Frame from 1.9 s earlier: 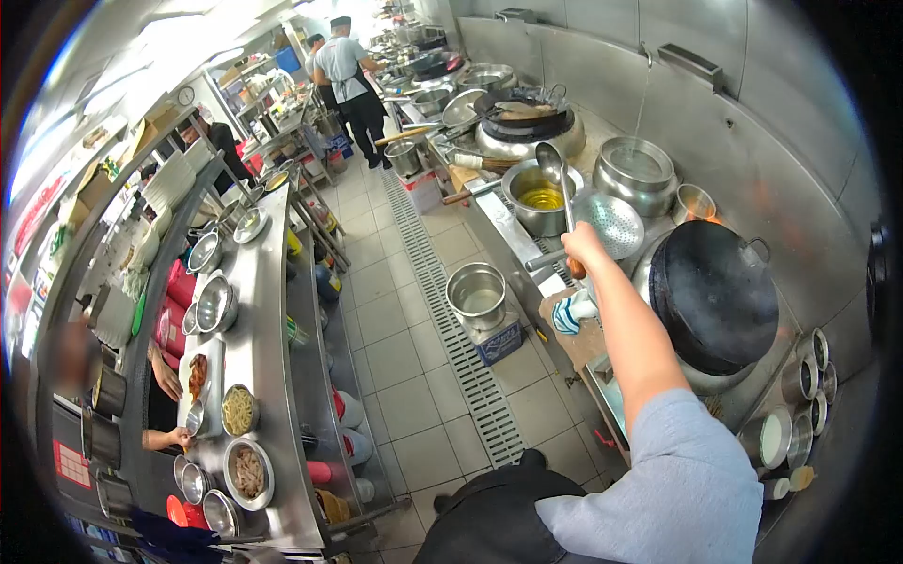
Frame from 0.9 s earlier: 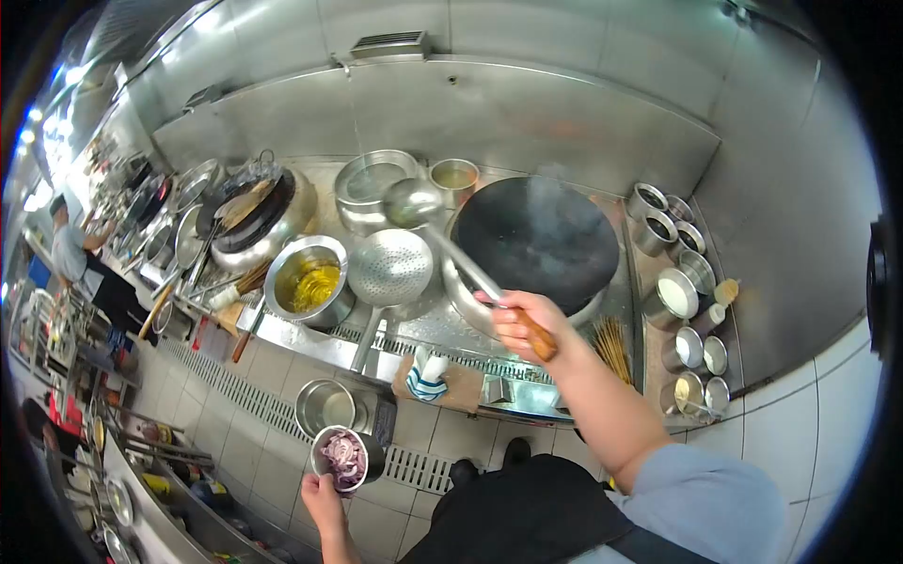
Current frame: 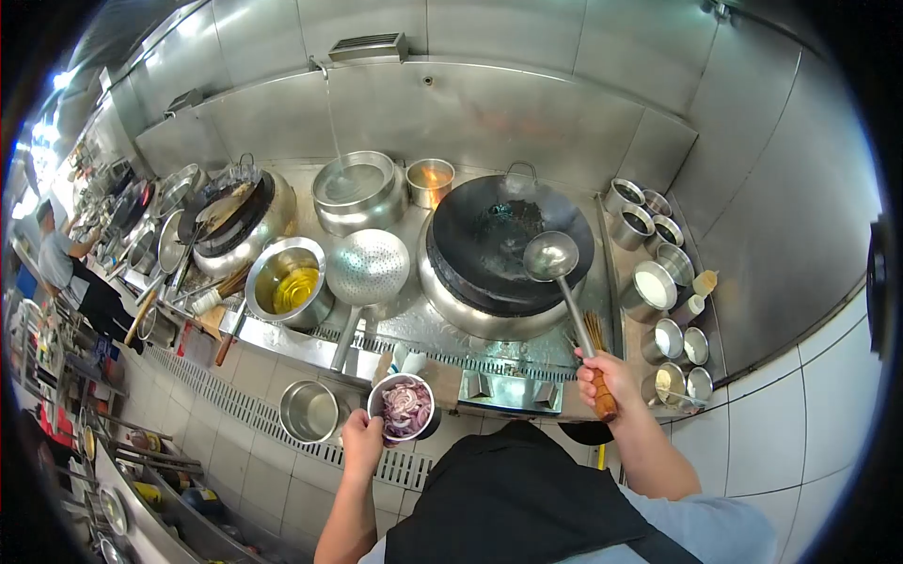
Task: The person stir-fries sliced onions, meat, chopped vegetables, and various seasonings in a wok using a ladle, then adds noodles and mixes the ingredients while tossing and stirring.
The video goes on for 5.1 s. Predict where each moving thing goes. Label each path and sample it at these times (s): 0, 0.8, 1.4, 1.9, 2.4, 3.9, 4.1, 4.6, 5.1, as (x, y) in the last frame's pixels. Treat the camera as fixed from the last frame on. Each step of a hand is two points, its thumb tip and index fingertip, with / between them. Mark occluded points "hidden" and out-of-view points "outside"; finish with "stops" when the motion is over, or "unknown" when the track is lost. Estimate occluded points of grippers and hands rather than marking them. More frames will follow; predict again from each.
steel ladle with wooden handle: (571, 307) (542, 291) (580, 266) (599, 287) (609, 271) (568, 278) (567, 255) (549, 249) (545, 280)
small steel bowl of sliced red onions: (402, 407) (386, 409) (466, 254) (519, 223) (490, 223) (392, 325) (384, 356) (361, 403) (370, 436)
left hand: (376, 417)/(373, 427) (358, 418)/(359, 427) (426, 256)/(414, 265) (491, 215)/(484, 215) (462, 234)/(466, 235) (367, 339)/(367, 345) (360, 368)/(360, 373) (341, 413)/(341, 420) (353, 450)/(354, 453)
right hand: (588, 358)/(581, 354) (568, 336)/(570, 341) (598, 315)/(594, 309) (639, 339)/(624, 328) (657, 323)/(639, 313) (618, 336)/(608, 303) (573, 308)/(580, 281) (565, 301)/(567, 273) (517, 374)/(513, 343)

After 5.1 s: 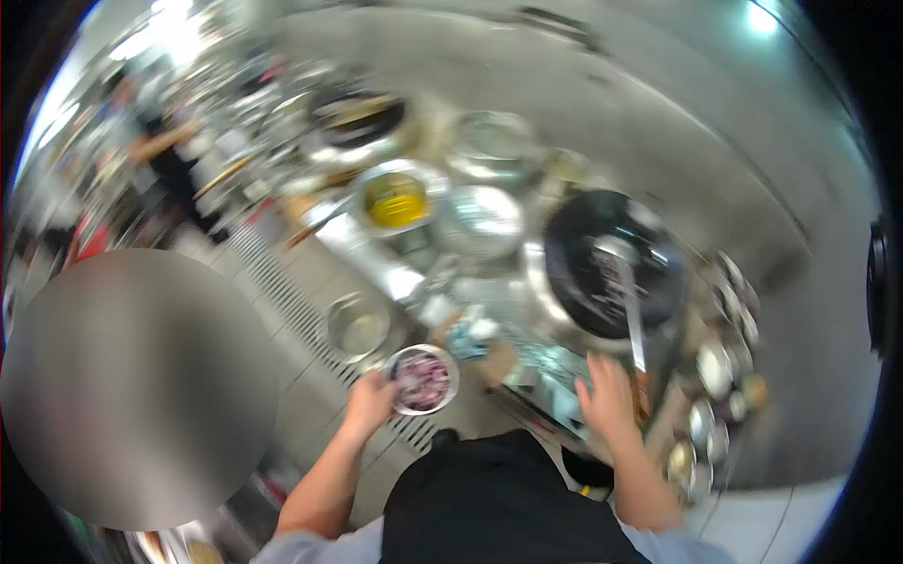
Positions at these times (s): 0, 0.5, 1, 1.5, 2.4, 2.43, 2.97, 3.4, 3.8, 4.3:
small steel bowl of sliced red onions: (420, 379) outside outside hidden hidden hidden hidden hidden hidden hidden
left hand: (393, 384)/(391, 388) outside outside unknown
right hand: (579, 385)/(590, 355) (522, 443)/(526, 416) (450, 488)/(435, 473) outside/(380, 550) (477, 398)/(480, 391) (480, 405)/(483, 402) (531, 403)/(533, 393) (514, 431)/(514, 420) (538, 423)/(544, 417) (642, 364)/(650, 342)

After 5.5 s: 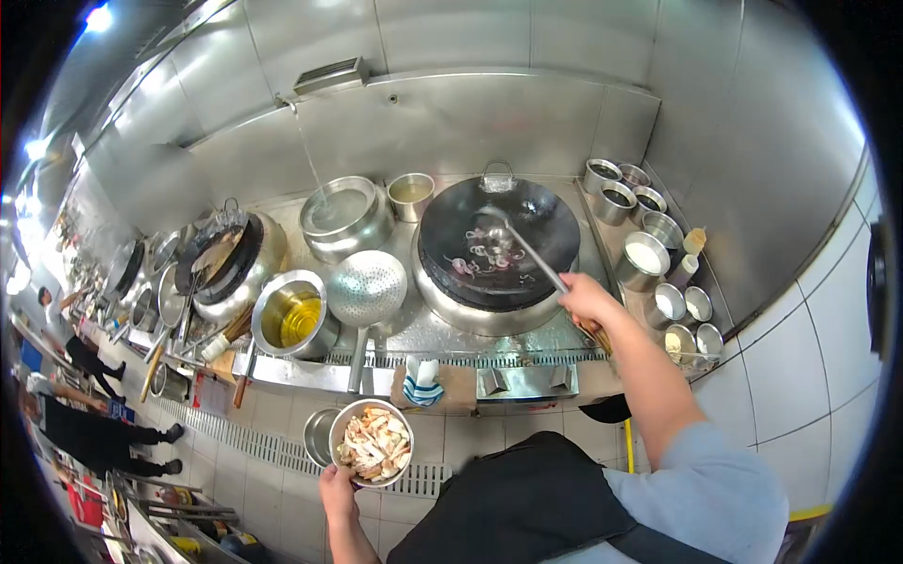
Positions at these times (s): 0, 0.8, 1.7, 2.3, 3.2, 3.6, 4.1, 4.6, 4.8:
steel ladle with wooden handle: (536, 259) (537, 265) (534, 290) (516, 277) (589, 282) (552, 252) (606, 291) (572, 244) (577, 257)
steel bowl for meat and vegetables: (372, 443) (387, 417) (376, 417) (386, 412) (392, 402) (428, 303) (490, 220) (452, 219) (410, 279)
left hand: (348, 468)/(351, 459) (361, 441)/(366, 431) (351, 442)/(355, 435) (358, 435)/(364, 424) (361, 419)/(365, 414) (401, 314)/(405, 312) (489, 219)/(485, 204) (449, 223)/(445, 219) (417, 291)/(405, 281)
right hand: (562, 299)/(555, 285) (557, 313)/(553, 298) (585, 342)/(586, 342) (549, 325)/(547, 322) (662, 320)/(650, 300) (584, 295)/(582, 278) (662, 343)/(657, 322) (621, 286)/(614, 265) (649, 262)/(653, 243)

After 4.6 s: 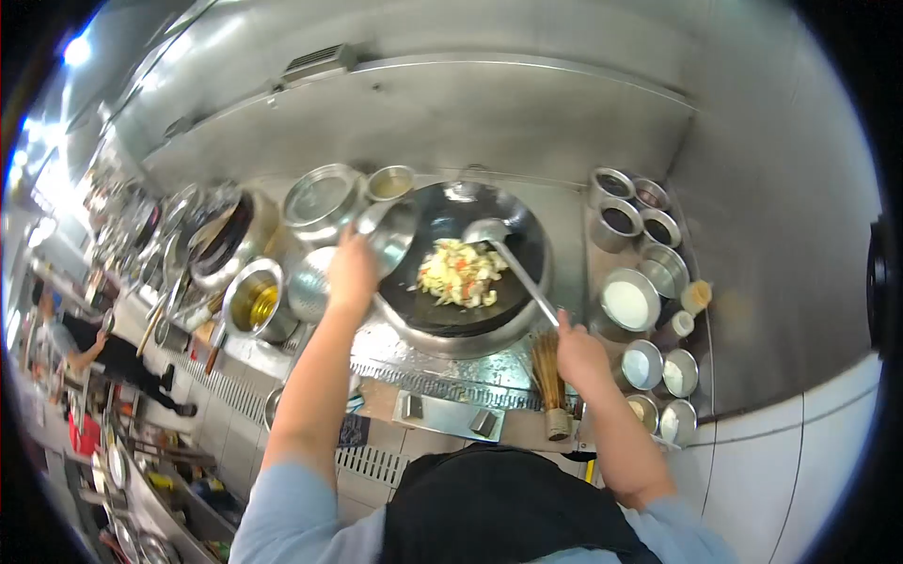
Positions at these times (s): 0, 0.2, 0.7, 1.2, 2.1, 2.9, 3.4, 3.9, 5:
steel ladle with wooden handle: (525, 279) (528, 296) (528, 296) (528, 296) (528, 296) (528, 296) (553, 305) (488, 314) (538, 329)
steel bowl for meat and vegetables: (384, 237) (337, 297) (264, 402) (211, 528) hidden hidden hidden hidden hidden
squeeze bottle with white cap: (674, 330) (674, 330) (689, 320) (674, 314) (631, 296) (664, 323) (677, 335) stops
left hand: (361, 249)/(361, 242) (312, 319)/(307, 307) (246, 430)/(249, 424) (225, 546)/(224, 542) (242, 499)/(249, 496) (338, 373)/(339, 368) (438, 337)/(435, 331) (435, 360)/(423, 360) (446, 337)/(432, 335)
right hand: (564, 346)/(565, 317) (605, 329)/(620, 302) (675, 318)/(695, 315) (617, 278)/(633, 253) (602, 287)/(620, 278) (672, 297)/(692, 286) (573, 371)/(575, 339) (520, 362)/(525, 337) (585, 385)/(581, 352)

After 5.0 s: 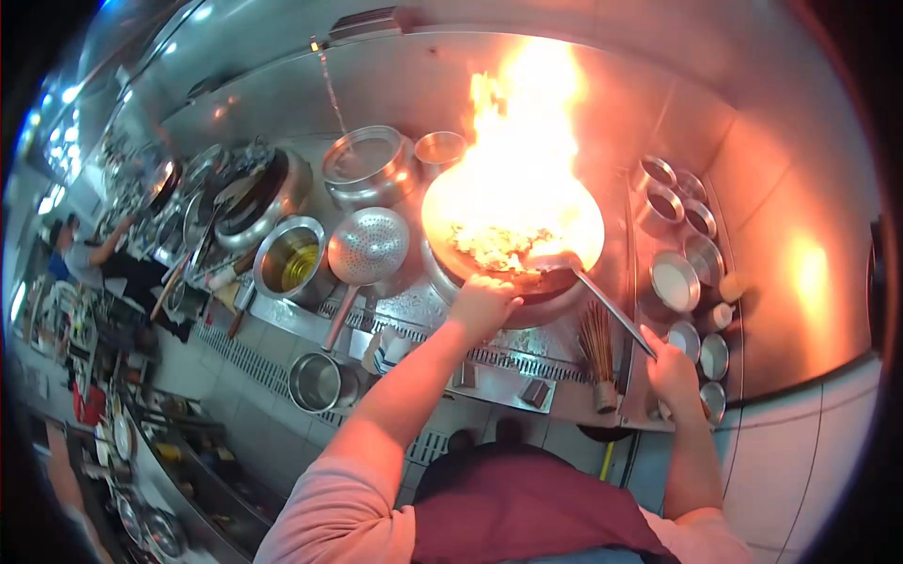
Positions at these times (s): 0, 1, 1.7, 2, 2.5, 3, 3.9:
steel ladle with wooden handle: (604, 300) (329, 395) (324, 396) (307, 401) (431, 285) (569, 262) (514, 252)
left hand: (520, 301)/(503, 298) outside outside outside (365, 499)/(361, 497) (512, 299)/(506, 286) (512, 300)/(497, 299)
right hand: (650, 355)/(648, 324) (339, 416)/(344, 415) (338, 411)/(338, 414) (326, 418)/(314, 422) (459, 331)/(436, 327) (567, 316)/(572, 311) (548, 305)/(548, 280)

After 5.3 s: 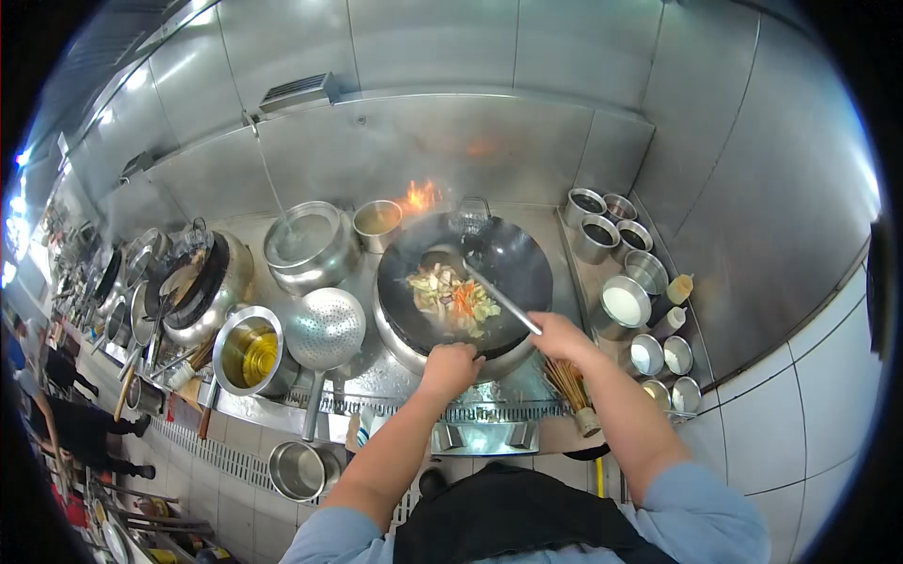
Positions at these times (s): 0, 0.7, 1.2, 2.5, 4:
steel ladle with wooden handle: (498, 296) (505, 281) (526, 290) (618, 215) (626, 261)
left hand: (483, 358)/(467, 359) (486, 356)/(470, 358) (487, 358)/(470, 359) (434, 493)/(420, 496) (418, 503)/(411, 506)
right hand: (531, 339)/(526, 322) (548, 314)/(537, 294) (582, 351)/(572, 319) (614, 233)/(616, 238) (626, 292)/(623, 288)

